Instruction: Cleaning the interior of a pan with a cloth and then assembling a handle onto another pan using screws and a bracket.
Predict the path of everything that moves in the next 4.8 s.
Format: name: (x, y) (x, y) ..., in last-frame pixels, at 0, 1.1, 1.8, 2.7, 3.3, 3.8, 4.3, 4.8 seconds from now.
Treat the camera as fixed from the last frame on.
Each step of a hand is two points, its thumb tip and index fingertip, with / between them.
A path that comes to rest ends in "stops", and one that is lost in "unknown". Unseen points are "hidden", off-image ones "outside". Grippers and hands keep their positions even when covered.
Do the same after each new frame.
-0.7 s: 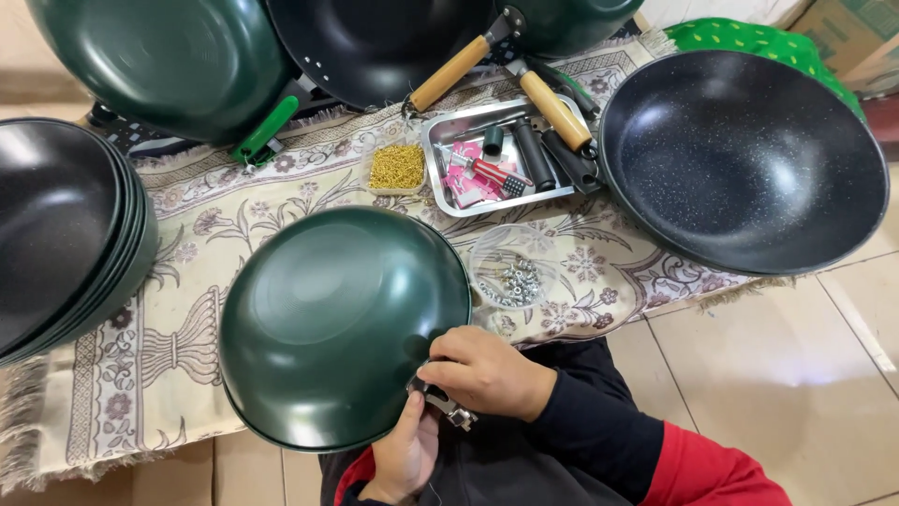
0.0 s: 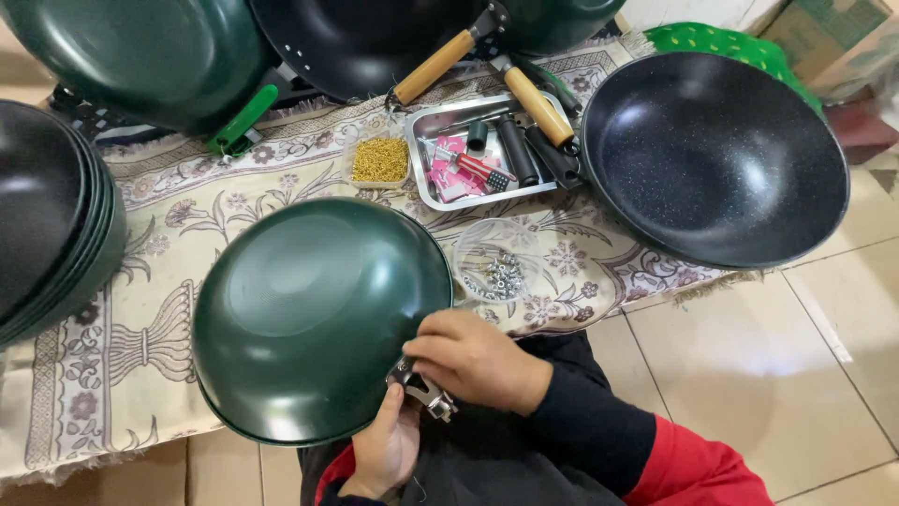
left hand: (395, 387)/(389, 356) (406, 391)/(387, 358) stops
right hand: (416, 357)/(411, 345) (511, 255)/(482, 251) (527, 265)/(497, 265) (497, 274)/(481, 276) (494, 272)/(488, 273) (496, 274)/(484, 274) (497, 273)/(488, 269) (498, 246)/(480, 241)

